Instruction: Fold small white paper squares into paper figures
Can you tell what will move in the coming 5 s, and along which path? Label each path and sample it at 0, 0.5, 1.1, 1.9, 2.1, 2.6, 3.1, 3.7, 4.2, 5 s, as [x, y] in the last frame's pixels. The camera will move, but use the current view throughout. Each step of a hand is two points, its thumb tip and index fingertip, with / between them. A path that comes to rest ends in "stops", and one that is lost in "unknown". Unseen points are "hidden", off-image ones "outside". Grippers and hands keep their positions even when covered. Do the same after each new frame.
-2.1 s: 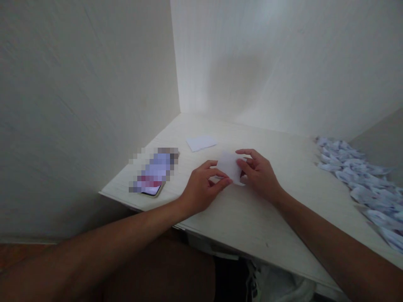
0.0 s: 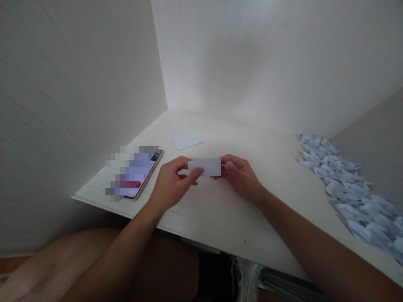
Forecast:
small white paper square: [205, 167] [205, 166] [205, 169] [205, 170] [206, 170] [206, 170] [206, 171] [204, 193] [203, 187] [205, 184]
left hand: [205, 169]/[201, 169] [203, 167]/[200, 154] [201, 165]/[197, 160] [202, 165]/[197, 160] [202, 165]/[197, 161] [201, 165]/[195, 160] [201, 167]/[197, 164] [207, 179]/[209, 176] [203, 176]/[208, 169] [204, 174]/[203, 168]
right hand: [222, 161]/[217, 167] [213, 165]/[217, 167] [213, 166]/[217, 161] [212, 166]/[214, 161] [213, 165]/[215, 162] [213, 166]/[215, 161] [213, 164]/[215, 162] [206, 180]/[206, 170] [207, 177]/[210, 168] [208, 174]/[211, 169]

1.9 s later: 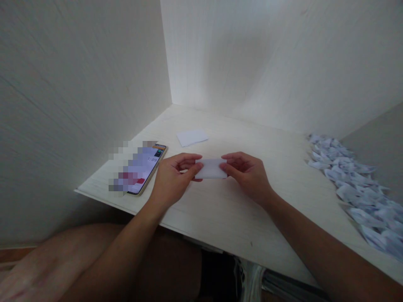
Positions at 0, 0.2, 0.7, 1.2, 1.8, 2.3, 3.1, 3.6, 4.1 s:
small white paper square: [211, 169] [211, 168] [211, 168] [212, 169] [209, 191] [209, 186] [210, 183] [213, 180] [213, 181]
left hand: [208, 163]/[202, 157] [208, 163]/[203, 158] [206, 162]/[200, 158] [206, 165]/[202, 161] [212, 177]/[214, 175] [208, 174]/[213, 167] [210, 172]/[209, 166] stops
right hand: [218, 164]/[220, 159] [219, 164]/[221, 160] [219, 164]/[221, 159] [220, 162]/[221, 161] [211, 179]/[212, 168] [213, 175]/[216, 166] [213, 173]/[216, 168] [215, 171]/[219, 162] [215, 171]/[218, 162]

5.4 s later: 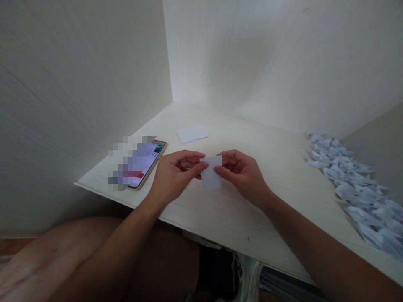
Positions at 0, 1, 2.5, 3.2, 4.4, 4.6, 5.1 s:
small white paper square: [212, 172] [212, 172] [210, 175] [206, 177] [201, 165] [201, 168] [206, 163]
left hand: [213, 164]/[205, 157] [211, 167]/[207, 159] [216, 172]/[213, 176] [215, 174]/[213, 178] [194, 149]/[190, 154] [198, 152]/[192, 157] [196, 151]/[193, 152]
right hand: [212, 168]/[217, 159] [209, 172]/[213, 161] [209, 175]/[212, 166] [208, 177]/[207, 182] [212, 169]/[210, 162] [210, 169]/[214, 180] [215, 164]/[217, 175]

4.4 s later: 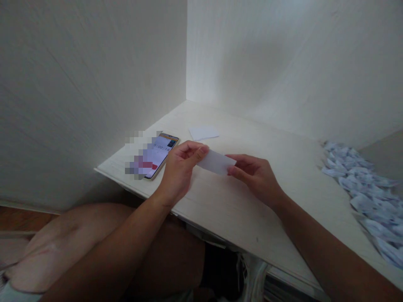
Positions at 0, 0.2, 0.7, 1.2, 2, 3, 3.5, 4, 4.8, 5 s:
small white paper square: [215, 162] [216, 165] [220, 161] [216, 165] [222, 159] [227, 156] [226, 157] [226, 161] [226, 165] [226, 165]
left hand: [212, 145]/[206, 150] [215, 148]/[208, 153] [212, 148]/[208, 149] [219, 157]/[217, 153] [220, 165]/[222, 153] [226, 162]/[225, 167] [227, 163]/[223, 146] [227, 162]/[225, 151] [227, 165]/[225, 157] [227, 165]/[225, 157]
right hand: [226, 167]/[223, 160] [224, 166]/[226, 178] [229, 162]/[230, 174] [230, 161]/[226, 157] [235, 164]/[224, 162] [230, 166]/[232, 172] [230, 163]/[234, 166] [232, 163]/[235, 153] [230, 162]/[233, 157] [230, 162]/[233, 158]

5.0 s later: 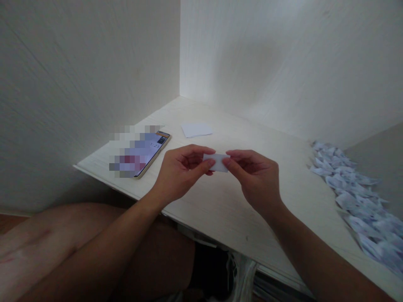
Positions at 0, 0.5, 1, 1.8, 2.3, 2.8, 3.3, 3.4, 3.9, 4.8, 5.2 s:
small white paper square: [217, 162] [217, 163] [216, 166] [214, 166] [215, 164] [216, 165] [215, 169] [216, 170] [215, 170] [215, 168] [214, 166]
right hand: [222, 159]/[225, 155] [222, 159]/[225, 157] [219, 160]/[221, 165] [215, 164]/[216, 166] [217, 162]/[218, 164] [220, 160]/[220, 165] [217, 165]/[220, 175] [218, 165]/[220, 176] [218, 165]/[222, 177] [219, 165]/[224, 179] [218, 166]/[224, 180]

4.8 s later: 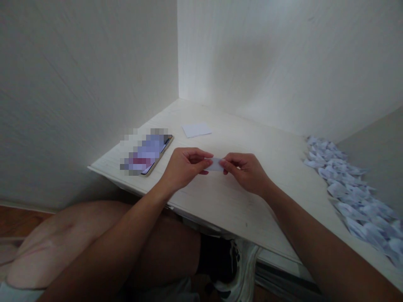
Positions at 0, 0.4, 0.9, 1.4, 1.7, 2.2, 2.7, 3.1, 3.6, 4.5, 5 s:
left hand: [217, 162]/[214, 157] [215, 160]/[212, 156] [215, 159]/[212, 156] [215, 160]/[212, 155] [215, 160]/[212, 155] [215, 161]/[213, 155] [216, 162]/[213, 157] [216, 162]/[214, 157] [216, 162]/[214, 157] [216, 162]/[214, 154] [221, 173]/[221, 160]

